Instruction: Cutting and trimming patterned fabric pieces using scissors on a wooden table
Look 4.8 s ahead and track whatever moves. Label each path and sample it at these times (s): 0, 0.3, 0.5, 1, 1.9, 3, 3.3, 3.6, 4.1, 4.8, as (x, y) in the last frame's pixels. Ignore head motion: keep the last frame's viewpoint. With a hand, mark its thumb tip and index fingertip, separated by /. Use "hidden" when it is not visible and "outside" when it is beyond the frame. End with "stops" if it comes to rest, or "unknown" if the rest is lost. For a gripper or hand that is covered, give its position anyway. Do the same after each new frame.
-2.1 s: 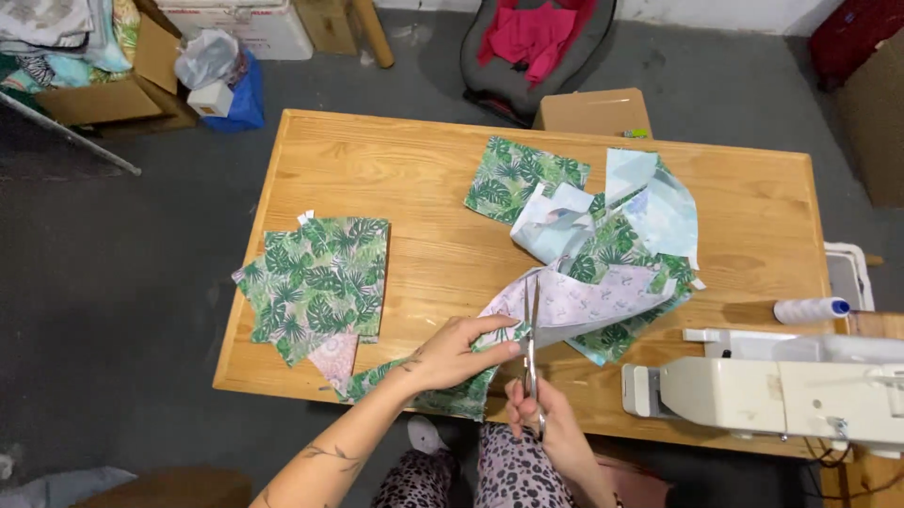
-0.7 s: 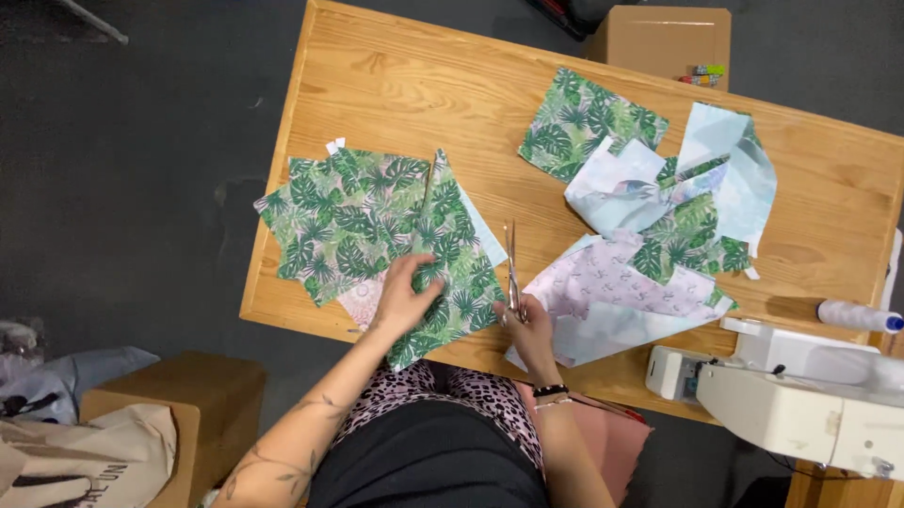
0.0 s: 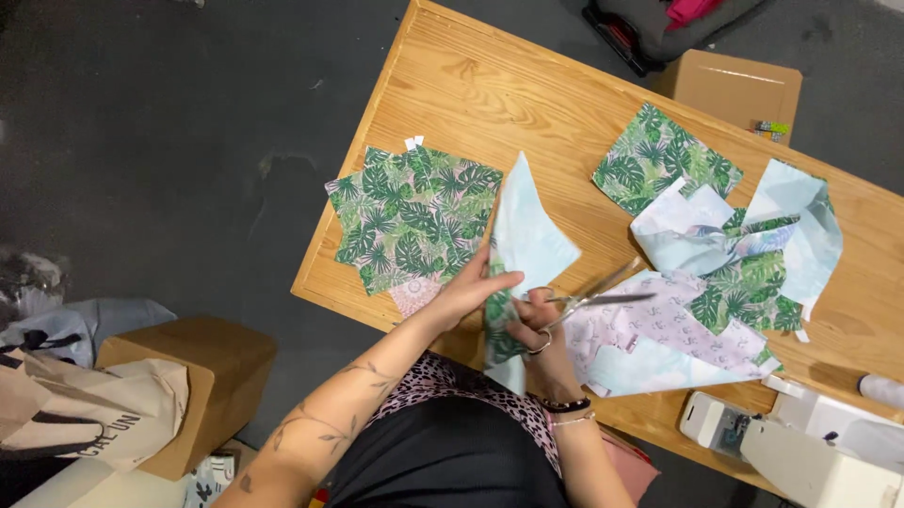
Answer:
metal scissors: (576, 303) (628, 316) (627, 327) (569, 289) (554, 261) (497, 304) (409, 269) (394, 261) (426, 255) (585, 312)
leaf-print fabric with pale blue back: (523, 254) (554, 192) (540, 169) (517, 199) (504, 205) (482, 264) stops
leaf-print fabric with pastel mandala back: (384, 229) (384, 229) (384, 229) (384, 229) (374, 209) (305, 213) (291, 238) (274, 252) (295, 262) (541, 295)
left hand: (528, 277)/(510, 248) (524, 209)/(529, 187) (483, 173)/(479, 160) (421, 280)/(409, 227) (375, 247)/(386, 232) (273, 211)/(270, 196) (257, 237)/(257, 217) (245, 253)/(245, 231) (295, 267)/(281, 236) (401, 252)/(384, 222)
right hand: (509, 323)/(538, 310) (560, 317)/(570, 312) (571, 316)/(578, 312) (541, 298)/(542, 318) (531, 262)/(534, 274) (478, 337)/(486, 339) (405, 298)/(429, 301) (393, 281)/(426, 280) (418, 288)/(429, 284) (564, 324)/(580, 343)

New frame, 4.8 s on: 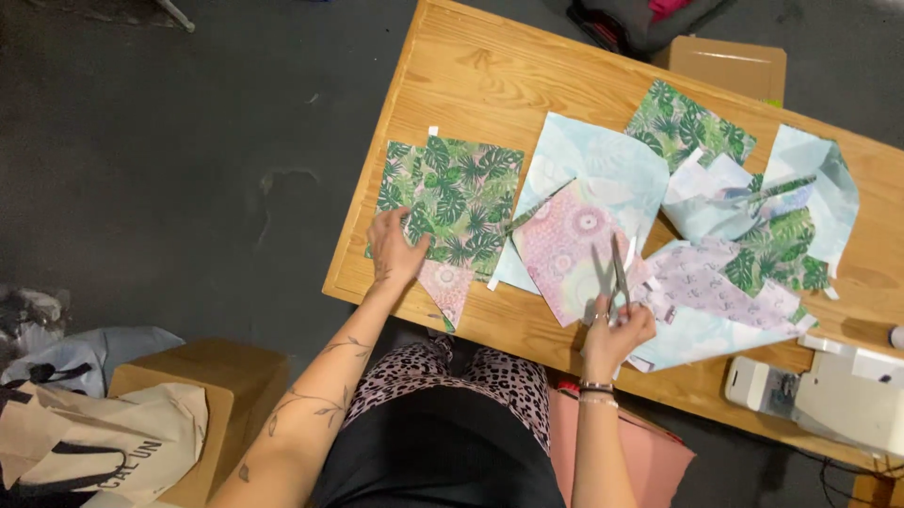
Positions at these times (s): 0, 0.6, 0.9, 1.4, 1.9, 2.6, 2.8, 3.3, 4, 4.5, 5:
metal scissors: (620, 279) (600, 291) (611, 293) (537, 299) (556, 314) (546, 315) (562, 325) (590, 323) (549, 292) (538, 292) (529, 276)
green leaf-print fabric piece: (466, 205) (461, 190) (457, 106) (523, 186) (536, 198) (551, 207) (562, 210) (595, 273) stops
leaf-print fabric with pink circle-pattern back: (448, 285) (448, 285) (448, 285) (448, 285) (448, 285) (448, 285) (448, 285) (448, 285) (492, 252) (397, 241) (395, 231)
green leaf-print fabric piece: (400, 176) (400, 176) (400, 176) (400, 176) (400, 176) (400, 176) (400, 176) (400, 176) (400, 176) (400, 176) (447, 191)
left hand: (431, 236)/(411, 208) (414, 206)/(409, 199) (459, 191)/(468, 178) (511, 193)/(515, 201) (528, 201)/(532, 212) (544, 223)/(546, 232) (550, 226)/(551, 225) (547, 301)/(543, 288) (471, 266)/(444, 247) (420, 220)/(406, 183) (479, 219)/(494, 199)
right hand: (600, 293)/(618, 311) (565, 288)/(569, 306) (575, 298)/(574, 311) (521, 343)/(556, 339) (554, 373)/(600, 374) (545, 364)/(584, 365) (548, 371)/(583, 369) (558, 360)/(573, 361) (523, 315)/(540, 323) (520, 319)/(535, 331) (517, 302)/(525, 319)

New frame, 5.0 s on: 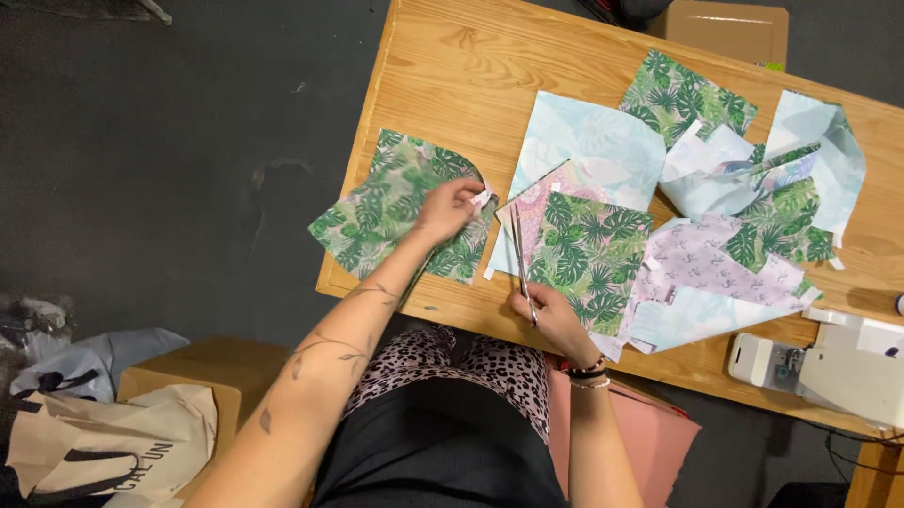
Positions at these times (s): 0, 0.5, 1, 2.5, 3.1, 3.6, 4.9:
metal scissors: (523, 268) (501, 271) (486, 275) (484, 292) (486, 293) (508, 269) (585, 243)
leaf-print fabric with pink circle-pattern back: (381, 229) (381, 244) (361, 272) (390, 304) (390, 293) (377, 279) (459, 219)
green leaf-print fabric piece: (435, 183) (422, 186) (421, 188) (421, 204) stops
left hand: (471, 210)/(486, 188) (455, 228)/(471, 198) (445, 228)/(462, 219) (445, 249)/(442, 258) (453, 276)/(455, 274) (464, 258)/(465, 252) (423, 133)/(416, 139)
right hand: (511, 295)/(520, 311) (496, 307)/(508, 318) (486, 313)/(501, 327) (494, 313)/(496, 347) (488, 318)/(506, 347) (489, 293)/(500, 305) (548, 254)/(571, 260)

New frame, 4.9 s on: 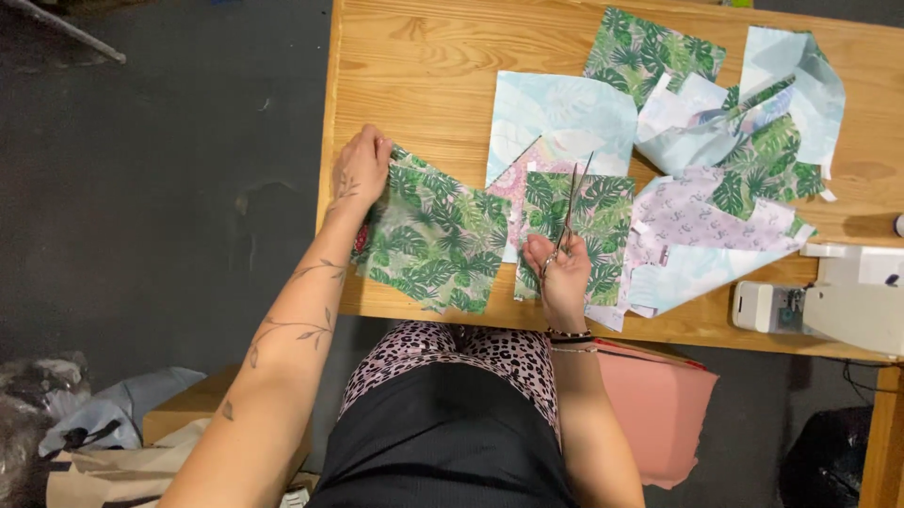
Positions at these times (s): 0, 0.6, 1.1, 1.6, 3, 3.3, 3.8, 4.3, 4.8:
metal scissors: (568, 223) (575, 216) (581, 216) (580, 238) (519, 254) (507, 255) (495, 260) (496, 273) (478, 293)
leaf-print fabric with pink circle-pattern back: (424, 233) (424, 229) (396, 251) (436, 159) (437, 186) stops
left hand: (386, 140)/(381, 147) (416, 211)/(422, 182) (395, 193)/(400, 179) (411, 237)/(427, 238) (433, 264)/(432, 261) (448, 253)/(446, 246) (448, 247)/(447, 238) (450, 243)/(449, 243) (443, 233)/(443, 236)
right hand: (533, 240)/(557, 242) (547, 233)/(561, 244) (551, 229)/(554, 240) (555, 244)/(554, 250) (499, 287)/(519, 293) (487, 286)/(507, 291) (482, 306)/(495, 310) (489, 309)/(499, 312) (497, 329)/(486, 340)

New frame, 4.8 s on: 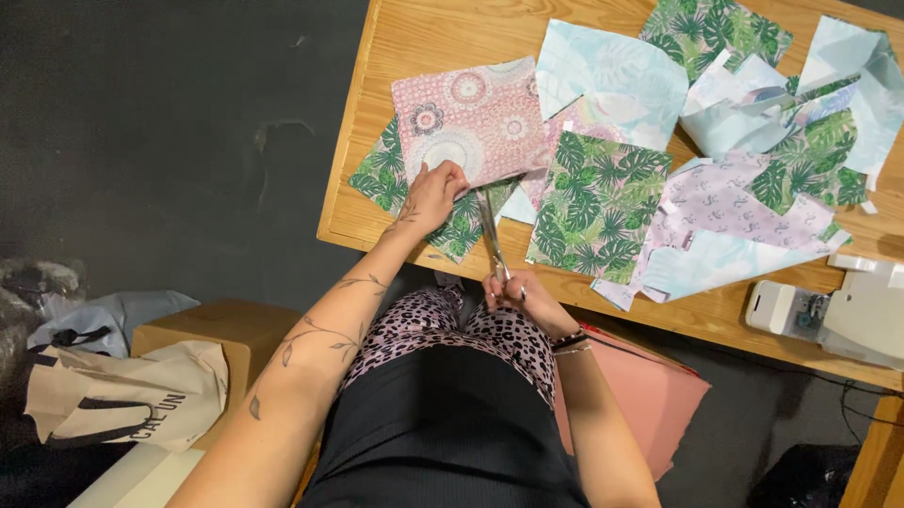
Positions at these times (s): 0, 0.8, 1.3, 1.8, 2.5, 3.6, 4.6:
metal scissors: (493, 243) (494, 241) (498, 239) (500, 238) (502, 241) (483, 242) (492, 221)
left hand: (465, 181)/(464, 184) (460, 211)/(466, 194) (462, 214)/(455, 212) (463, 207)/(460, 202) (449, 216)/(445, 217) (446, 197)/(448, 195) (346, 261)/(344, 254)
right hand: (507, 280)/(492, 294) (502, 265)/(491, 286) (498, 258)/(492, 283) (499, 252)/(494, 281) (492, 260)/(498, 283) (494, 257)/(493, 284) (494, 244)/(502, 266)

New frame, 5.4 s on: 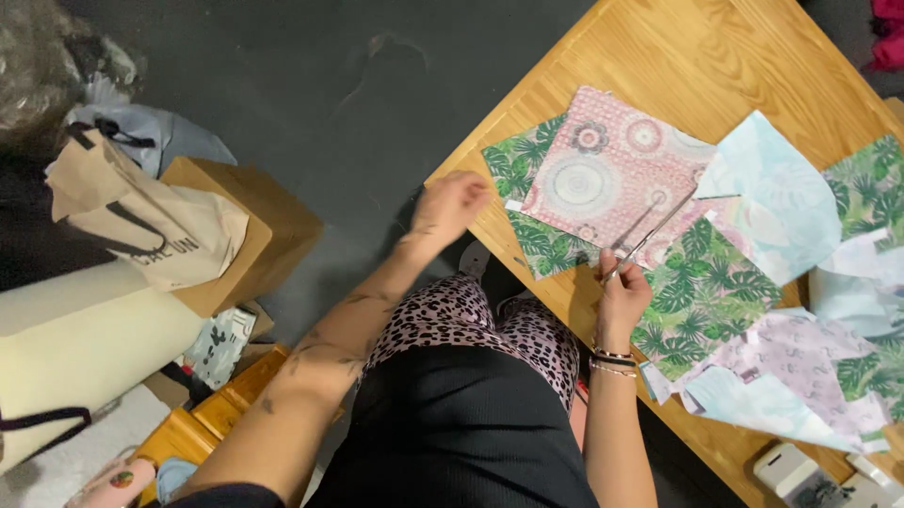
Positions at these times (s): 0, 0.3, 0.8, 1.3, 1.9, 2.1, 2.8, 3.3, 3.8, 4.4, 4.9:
metal scissors: (643, 240) (691, 279) (710, 307) (718, 300) (729, 290) (729, 290) (729, 290) (708, 297) (690, 290) (591, 109) (570, 80)
leaf-print fabric with pink circle-pattern back: (619, 172) (626, 182) (647, 156) (567, 258) (590, 227) (588, 204) (587, 183) (576, 178) stops
left hand: (488, 202)/(485, 191) (562, 238)/(573, 219) (604, 162)/(614, 145) (555, 258)/(551, 269) (614, 175)/(613, 174) (606, 158)/(596, 158) (538, 92)/(529, 106) (521, 66)/(524, 79) (515, 40)/(519, 50) (568, 39)/(569, 53) (574, 43)/(576, 59)
right hand: (607, 254)/(607, 275) (652, 291)/(653, 304) (684, 338)/(695, 338) (683, 232)/(701, 224) (658, 200)/(652, 191) (679, 185)/(675, 166) (666, 185)/(687, 184) (664, 326)/(683, 328) (672, 331)/(684, 328) (554, 172)/(602, 169) (539, 140)/(587, 130)

